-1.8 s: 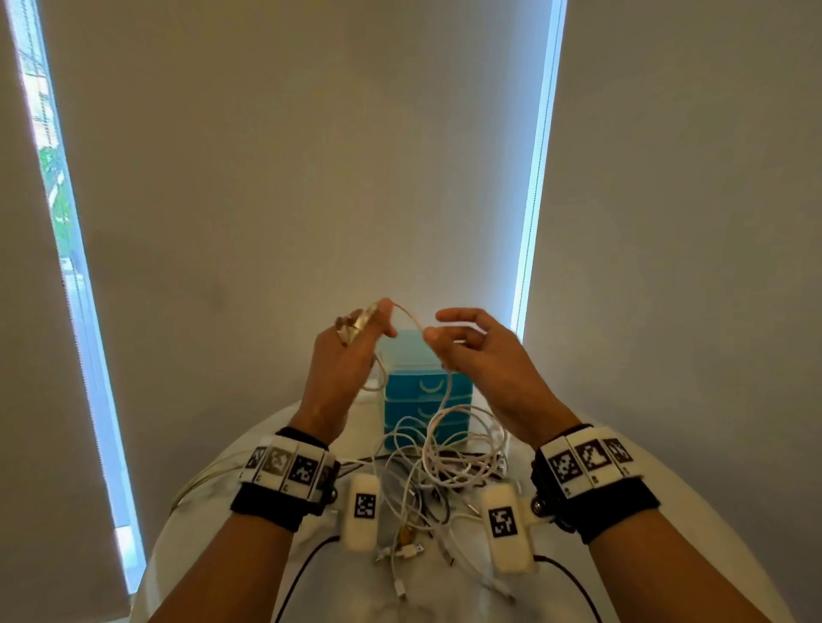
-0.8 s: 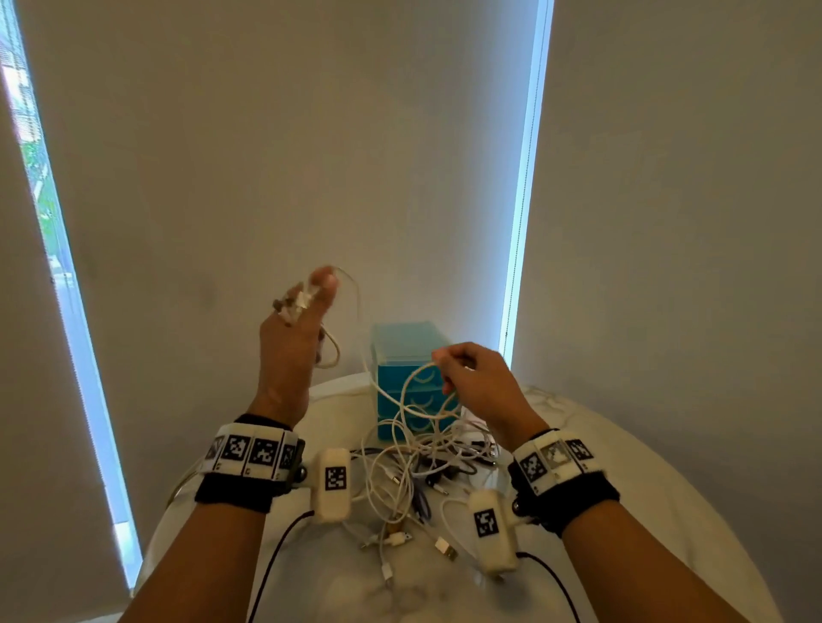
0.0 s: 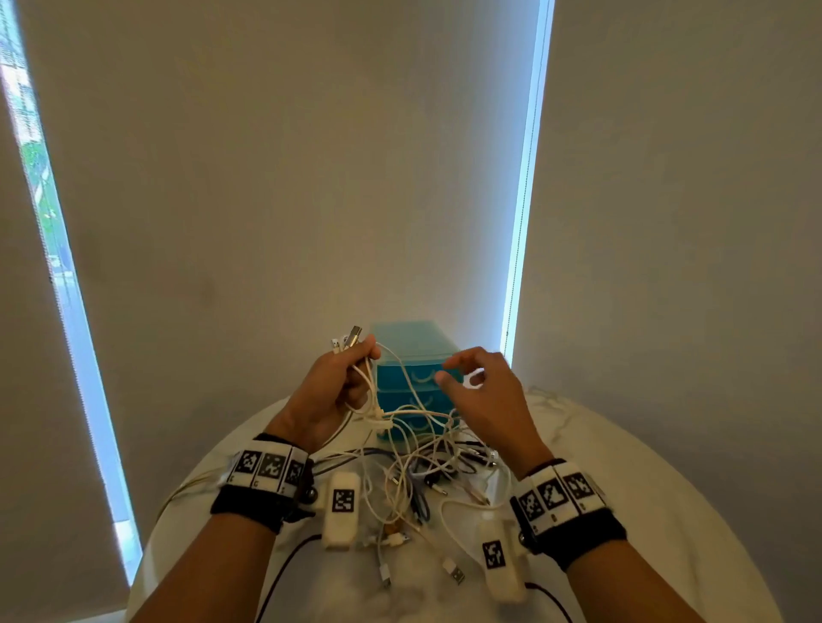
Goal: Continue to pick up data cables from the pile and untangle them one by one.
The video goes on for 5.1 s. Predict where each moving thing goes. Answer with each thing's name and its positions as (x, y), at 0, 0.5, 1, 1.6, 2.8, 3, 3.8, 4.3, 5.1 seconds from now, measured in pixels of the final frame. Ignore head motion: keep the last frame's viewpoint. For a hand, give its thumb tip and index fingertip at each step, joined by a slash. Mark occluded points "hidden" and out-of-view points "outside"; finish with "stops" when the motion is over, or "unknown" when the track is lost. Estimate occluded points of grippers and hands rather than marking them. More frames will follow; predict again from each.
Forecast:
bunch of white data cables: (349, 344) (355, 345) (398, 421) (310, 326) (343, 366) (346, 374) (383, 395) (350, 395) (186, 293)
white data cable: (408, 379) (375, 403) (454, 386) (413, 362) (426, 417) (437, 416) (452, 415) (467, 415) (269, 400)
left hand: (372, 338)/(378, 360) (374, 338)/(393, 357) (431, 436)/(418, 448) (336, 306)/(350, 313) (366, 376)/(370, 367) (365, 388)/(369, 387) (392, 413)/(410, 403) (371, 434)/(377, 392) (199, 296)/(207, 285)
right hand: (439, 368)/(448, 365) (373, 413)/(375, 409) (489, 334)/(479, 325) (447, 418)/(444, 419) (459, 318)/(441, 305) (479, 321)/(467, 303) (437, 332)/(427, 304) (511, 320)/(511, 290) (289, 327)/(279, 309)

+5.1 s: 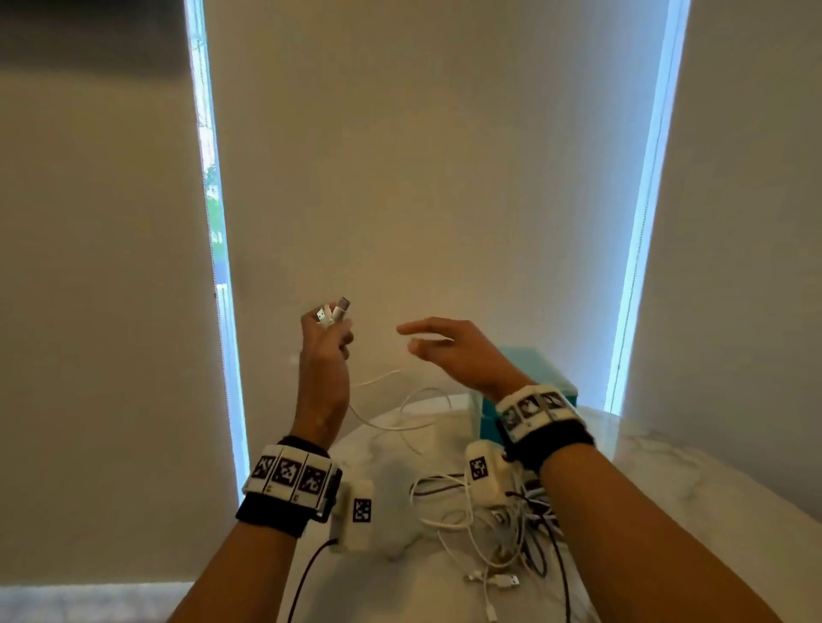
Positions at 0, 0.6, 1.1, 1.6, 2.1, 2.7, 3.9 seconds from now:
bunch of white data cables: (330, 316) (470, 413) (490, 451) (471, 474) (519, 437) (503, 445) (507, 447)
thin white data cable: hidden hidden hidden (542, 513) (579, 441) (575, 420) (579, 434)
left hand: (340, 319)/(346, 309) (464, 398)/(479, 427) (488, 428)/(504, 454) (493, 409)/(482, 444) (564, 433)/(562, 445) (531, 420)/(549, 447) (553, 454)/(550, 454)
right hand: (409, 349)/(400, 333) (519, 407)/(510, 394) (513, 443)/(511, 430) (545, 515)/(537, 504) (598, 448)/(605, 447) (610, 438)/(609, 435) (585, 434)/(586, 431)

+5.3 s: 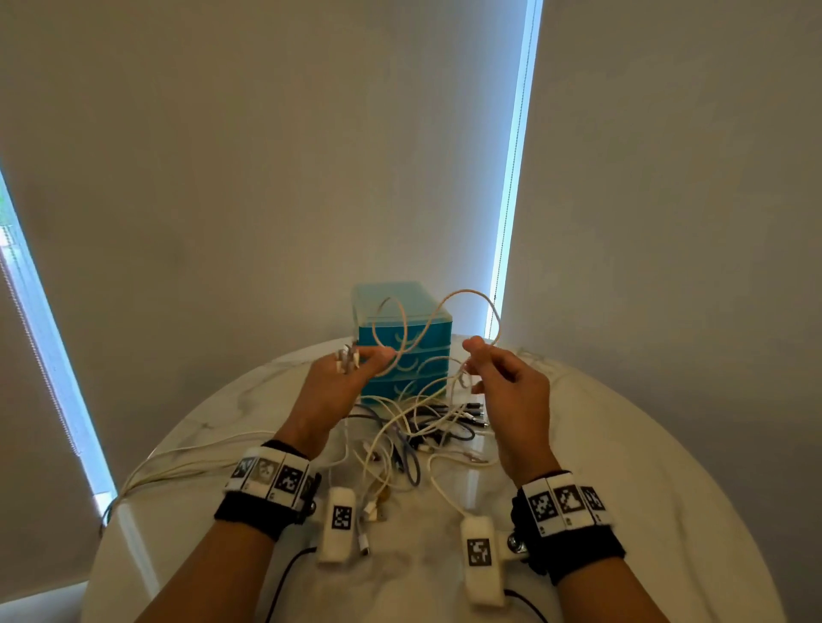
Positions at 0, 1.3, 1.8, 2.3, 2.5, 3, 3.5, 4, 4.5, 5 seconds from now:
bunch of white data cables: (347, 360) (270, 342) (310, 345) (355, 358) (327, 342) (276, 343) (253, 332) (356, 365) (356, 370) (342, 374)
thin white data cable: (437, 308) (341, 329) (408, 316) (395, 296) (408, 312) (422, 378) (272, 298) (378, 351) hidden hidden
left hand: (386, 349)/(386, 353) (295, 314)/(297, 307) (341, 319)/(349, 322) (394, 341)/(398, 343) (348, 321)/(371, 333) (288, 309)/(304, 342) (255, 305)/(284, 324) (386, 351)/(382, 367) (354, 345)/(373, 370) (346, 323)/(352, 372)
right hand: (479, 341)/(469, 349) (452, 398)/(437, 371) (455, 272)/(431, 282) (462, 231)/(433, 235) (453, 287)/(432, 289) (570, 296)/(559, 278) (301, 249)/(295, 251) (385, 320)/(386, 319) (367, 378)/(382, 361) (377, 367)/(382, 362)

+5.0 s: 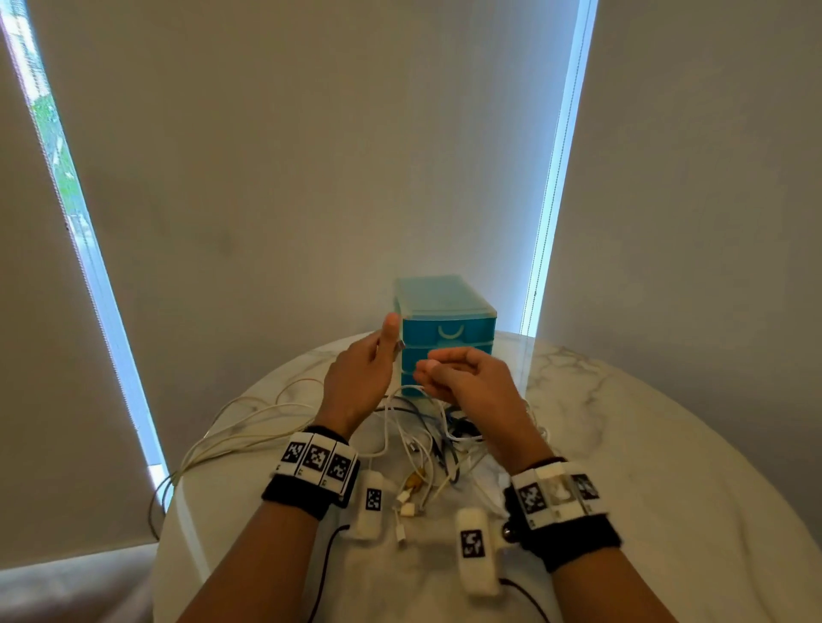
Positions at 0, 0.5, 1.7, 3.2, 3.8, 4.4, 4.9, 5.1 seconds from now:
bunch of white data cables: (390, 366) (391, 385) (316, 338) (340, 333) (325, 333) (330, 337) (373, 337) (330, 331)
long white data cable: hidden (453, 346) (392, 296) (444, 317) (405, 332) (408, 344) (418, 355) (408, 347)
left hand: (396, 315)/(399, 364) (433, 338)/(432, 369) (338, 307)/(353, 315) (373, 312)/(374, 317) (347, 313)/(354, 340) (351, 320)/(361, 334) (396, 331)/(398, 351) (355, 323)/(361, 338)
right hand: (425, 360)/(429, 356) (479, 356)/(476, 360) (493, 352)/(482, 350) (522, 342)/(517, 330) (495, 363)/(485, 366) (461, 361)/(450, 358) (425, 373)/(434, 362) (455, 378)/(456, 373)

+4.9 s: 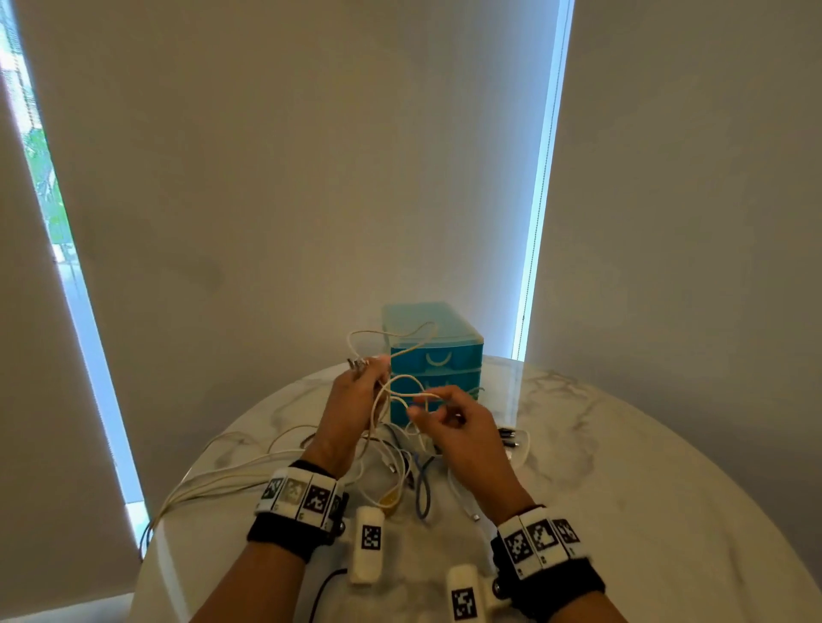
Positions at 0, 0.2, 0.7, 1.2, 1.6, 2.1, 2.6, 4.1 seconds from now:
bunch of white data cables: (360, 369) (317, 363) (273, 375) (361, 374) (397, 396) (394, 381) (346, 374) (367, 383)
long white data cable: (405, 385) (395, 378) (399, 404) (412, 372) (442, 364) (485, 368) (432, 387) (471, 361)
left hand: (383, 362)/(385, 382) (342, 355)/(348, 370) (290, 357)/(296, 369) (399, 356)/(414, 367) (432, 385)/(421, 426) (424, 371)/(428, 377) (379, 345)/(400, 363) (387, 357)/(407, 392)
right hand: (412, 404)/(421, 392) (442, 408)/(443, 403) (528, 405)/(502, 419) (416, 403)/(427, 382) (477, 371)/(460, 386) (529, 359)/(508, 359) (467, 378)/(445, 389) (488, 383)/(464, 379)

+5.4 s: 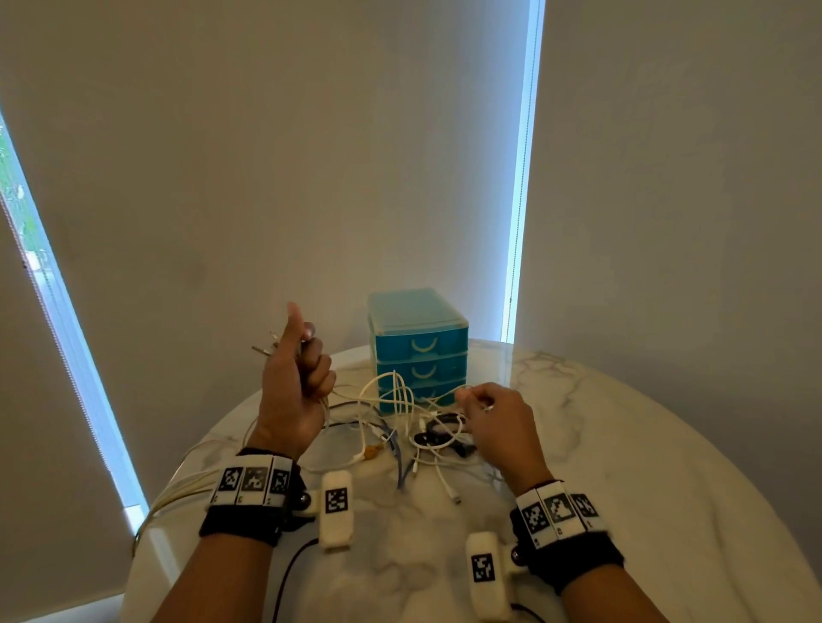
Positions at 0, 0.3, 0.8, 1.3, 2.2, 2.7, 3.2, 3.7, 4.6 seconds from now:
bunch of white data cables: (285, 347) (344, 360) (330, 347) (273, 341) (176, 265) (328, 362) (356, 385) (362, 380) (365, 396)
long white data cable: (443, 396) (480, 333) (431, 341) (388, 337) (363, 234) hidden hidden hidden hidden
left hand: (295, 312)/(311, 341) (383, 343)/(396, 354) (359, 325)/(381, 335) (292, 306)/(327, 312) (105, 217)/(209, 243) (277, 294)/(348, 352) (339, 321)/(381, 371) (353, 329)/(397, 377) (360, 316)/(397, 354)
right hand: (462, 387)/(457, 397) (498, 355)/(493, 334) (454, 386)/(456, 386) (452, 380)/(460, 375) (420, 255)/(417, 227) (373, 364)/(367, 344) (382, 382)/(380, 371) (381, 381)/(379, 367) (371, 395)/(381, 378)

